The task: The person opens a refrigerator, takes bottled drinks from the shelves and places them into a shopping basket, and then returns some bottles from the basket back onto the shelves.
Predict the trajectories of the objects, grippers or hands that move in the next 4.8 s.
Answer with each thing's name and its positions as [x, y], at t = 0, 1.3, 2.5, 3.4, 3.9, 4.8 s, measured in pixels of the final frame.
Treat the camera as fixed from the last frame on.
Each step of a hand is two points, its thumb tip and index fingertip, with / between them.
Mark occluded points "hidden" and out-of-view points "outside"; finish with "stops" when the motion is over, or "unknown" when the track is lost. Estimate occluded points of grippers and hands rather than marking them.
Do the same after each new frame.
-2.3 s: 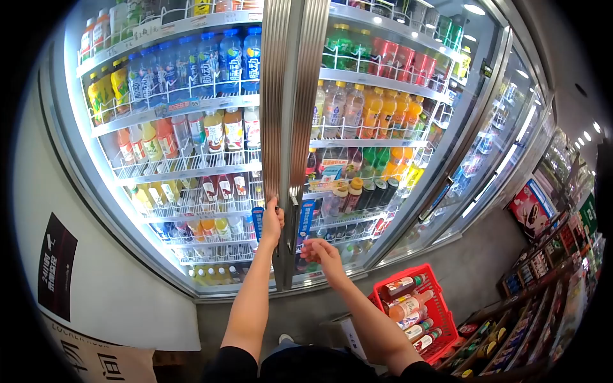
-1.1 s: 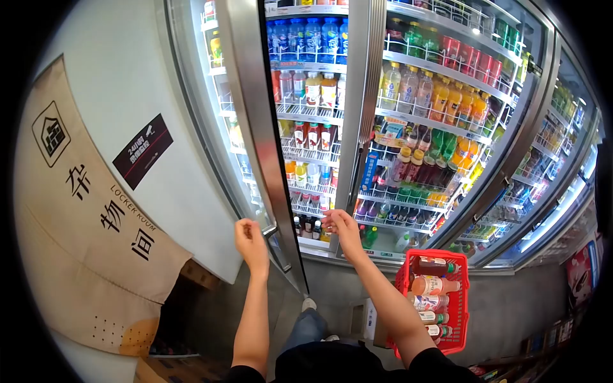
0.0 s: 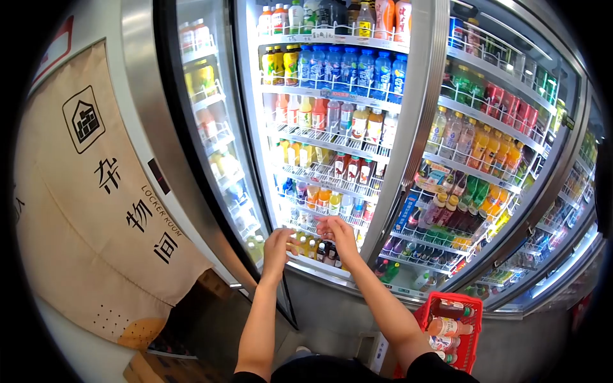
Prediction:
yellow VLT lemon tea bottle: [268, 65] [268, 65] [268, 65] [265, 62] [265, 62] [282, 87]
left hand: [287, 231]/[293, 233] [256, 129]/[258, 132] [255, 64]/[261, 65] [257, 63]/[262, 63] [258, 64]/[258, 60] [276, 87]/[272, 82]
right hand: [331, 219]/[320, 221] [302, 135]/[295, 139] [281, 59]/[281, 58] [276, 64]/[274, 60] [276, 64]/[274, 59] [290, 93]/[292, 80]

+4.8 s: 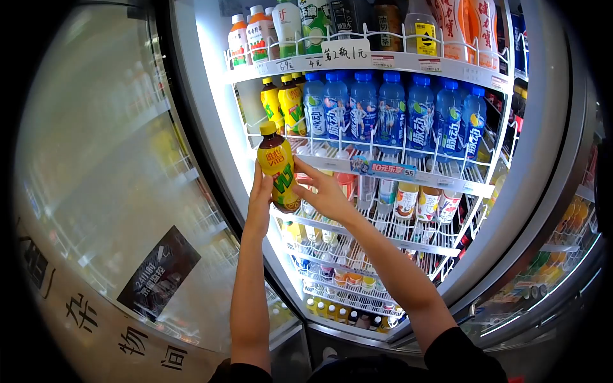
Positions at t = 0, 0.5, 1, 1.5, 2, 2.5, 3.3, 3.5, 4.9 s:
yellow VLT lemon tea bottle: [279, 170] [338, 250] [387, 291] [424, 346] [459, 379] outside hidden hidden hidden
left hand: [267, 175]/[260, 159] [328, 257]/[317, 240] [378, 301]/[370, 282] [413, 356]/[416, 335] outside/[462, 370] outside unknown
right hand: [295, 188]/[296, 156] [352, 273]/[354, 236] [399, 314]/[408, 284] [427, 374]/[447, 348] outside unknown

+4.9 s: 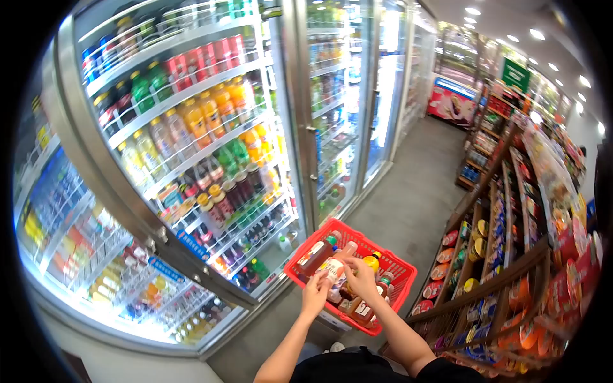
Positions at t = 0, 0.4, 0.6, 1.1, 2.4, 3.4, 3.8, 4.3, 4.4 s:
glass refrigerator door with metal frame: [96, 254] [96, 254] [96, 254] [96, 254] [78, 245] [96, 333] [108, 342] [117, 364] [113, 369]
left hand: [327, 281]/[326, 272] [246, 299]/[244, 292] [214, 309]/[213, 301] [151, 268]/[153, 263] [157, 259]/[166, 275] outside outside outside outside
right hand: [345, 268]/[346, 261] [257, 276]/[252, 271] [229, 270]/[223, 269] [193, 245]/[188, 243] [215, 271]/[210, 272] [202, 351]/[195, 352] outside outside outside

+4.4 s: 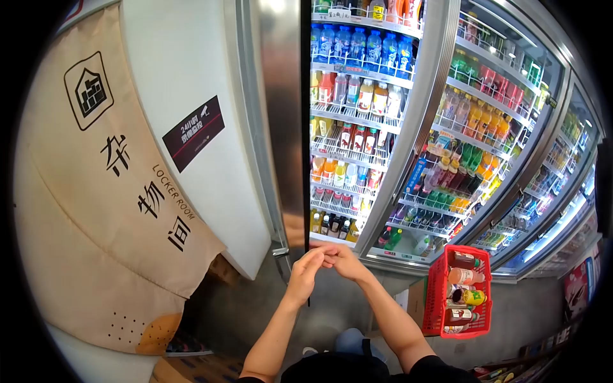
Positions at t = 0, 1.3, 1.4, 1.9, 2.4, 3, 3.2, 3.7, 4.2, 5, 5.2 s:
glass refrigerator door with metal frame: [280, 158] [156, 163] stops
pale yellow juice bottle with white cap and green neck band: hidden hidden hidden [288, 122] [288, 122] [285, 126] [285, 126] [285, 124] [283, 122] [317, 118] [329, 124]
left hand: [320, 255]/[332, 250] [309, 158]/[312, 159] [312, 150]/[315, 151] [299, 137]/[301, 136] [281, 126]/[281, 127] [275, 123]/[277, 124] [275, 122]/[277, 124] [278, 120]/[281, 121] [276, 124]/[279, 123] [309, 125]/[306, 120] [322, 129]/[318, 124]
right hand: [323, 257]/[311, 245] [353, 170]/[346, 168] [353, 168]/[347, 167] [328, 151]/[323, 151] [302, 136]/[299, 134] [290, 139]/[290, 127] [291, 138]/[290, 128] [290, 135]/[289, 127] [290, 136]/[289, 125] [322, 130]/[322, 122] [335, 137]/[335, 127]

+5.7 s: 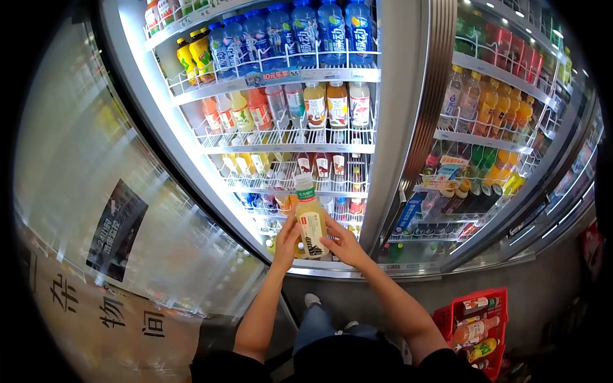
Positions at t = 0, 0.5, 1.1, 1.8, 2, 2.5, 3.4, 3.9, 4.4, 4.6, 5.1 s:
pale yellow juice bottle with white cap and green neck band: [310, 219] [345, 247] [369, 306] [450, 348] [461, 356] [470, 371] [481, 368] stops
left hand: [298, 224]/[292, 205] [332, 255]/[329, 231] [357, 321]/[360, 296] [439, 363]/[449, 340] [452, 369]/[464, 348] [465, 380]/[473, 365] [488, 369]/[488, 365] [490, 362]/[492, 358] [486, 365]/[493, 357] [484, 366]/[491, 358] [470, 347]/[474, 340]
right hand: [322, 240]/[325, 213] [350, 271]/[361, 244] [368, 328]/[386, 307] [443, 370]/[462, 354] [455, 377]/[472, 362] outside/[481, 380] [485, 376]/[489, 375] [484, 370]/[490, 372] [490, 372]/[496, 370] [493, 376]/[499, 372] [497, 366]/[504, 355]

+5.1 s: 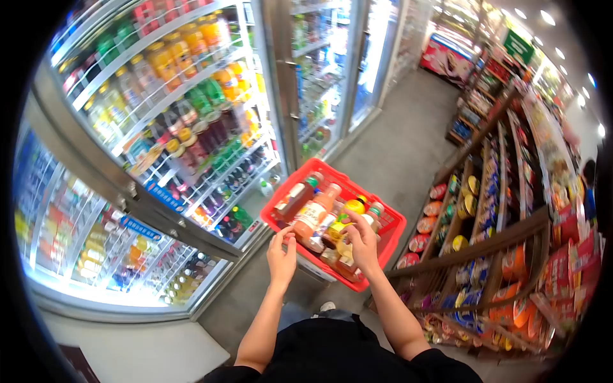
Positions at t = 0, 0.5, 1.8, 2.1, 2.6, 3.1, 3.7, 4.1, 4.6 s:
left hand: [292, 239]/[290, 229] [160, 244]/[153, 237] [131, 212]/[134, 209] [163, 224]/[158, 217] [289, 222]/[290, 211] [345, 223]/[347, 212] [352, 220]/[355, 214] [357, 226]/[361, 222] [361, 229]/[362, 215]
right hand: [349, 227]/[347, 212] [205, 221]/[197, 216] [195, 240]/[190, 238] [231, 243]/[223, 240] [348, 243]/[337, 234] [387, 237]/[385, 227] [362, 230]/[377, 225] [359, 236]/[377, 228] [365, 236]/[382, 221]

